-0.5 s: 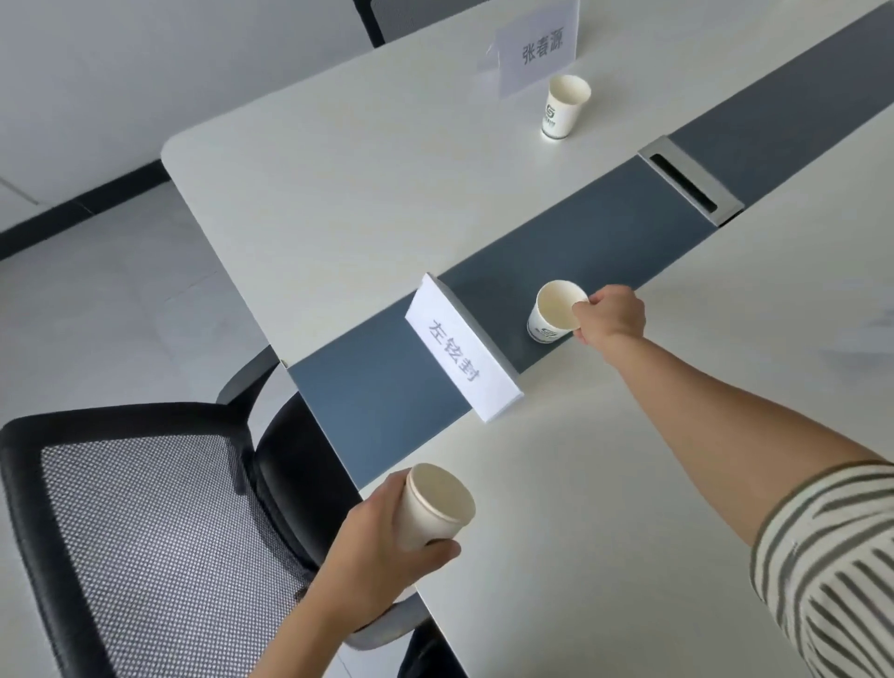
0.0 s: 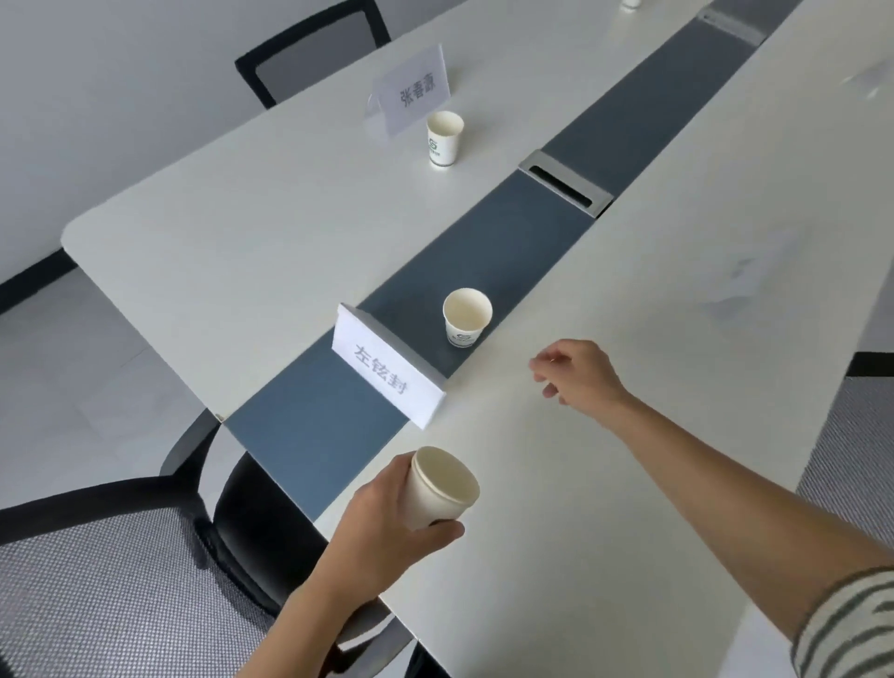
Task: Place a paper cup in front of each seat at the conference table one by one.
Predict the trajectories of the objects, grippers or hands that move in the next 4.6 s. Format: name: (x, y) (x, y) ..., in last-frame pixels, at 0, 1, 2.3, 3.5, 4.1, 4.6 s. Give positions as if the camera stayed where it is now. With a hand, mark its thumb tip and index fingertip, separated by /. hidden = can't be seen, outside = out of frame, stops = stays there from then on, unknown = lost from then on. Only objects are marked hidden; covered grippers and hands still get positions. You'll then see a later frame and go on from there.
white paper cup: hidden hidden hidden hidden outside (796, 141)
white paper cup: (437, 489) outside outside outside outside outside
left hand: (463, 530)/(438, 464) outside outside outside outside outside/(873, 211)
right hand: (535, 365)/(538, 372) outside outside outside outside (786, 124)/(789, 123)

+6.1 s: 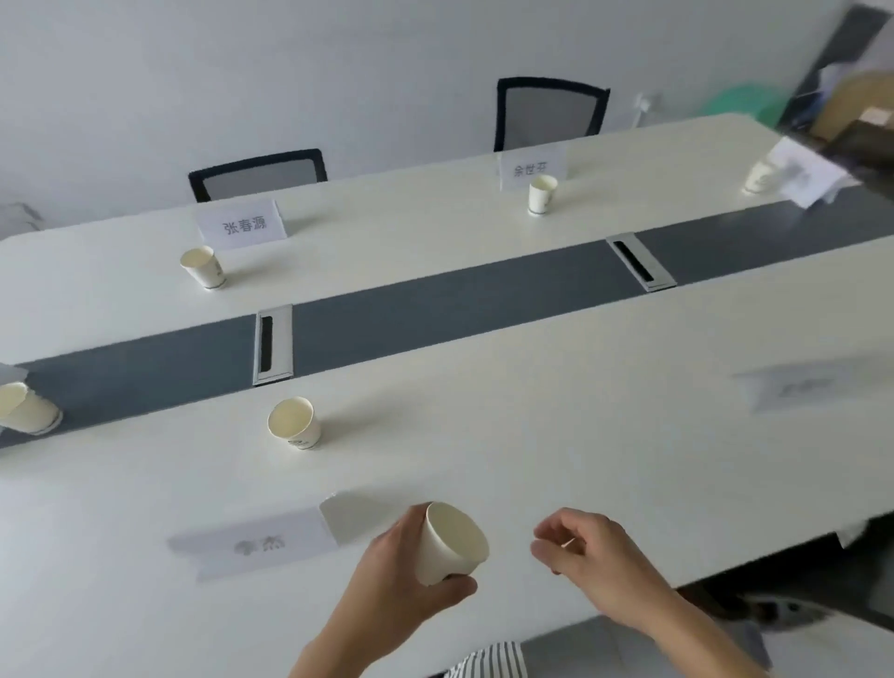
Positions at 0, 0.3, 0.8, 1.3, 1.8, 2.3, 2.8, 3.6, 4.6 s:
white paper cup: (450, 544) (647, 665) outside outside outside outside outside outside (767, 285)
left hand: (475, 587)/(451, 520) outside/(651, 633) outside outside outside outside outside outside outside
right hand: (531, 548)/(536, 551) outside outside outside outside outside outside outside (771, 273)/(774, 273)

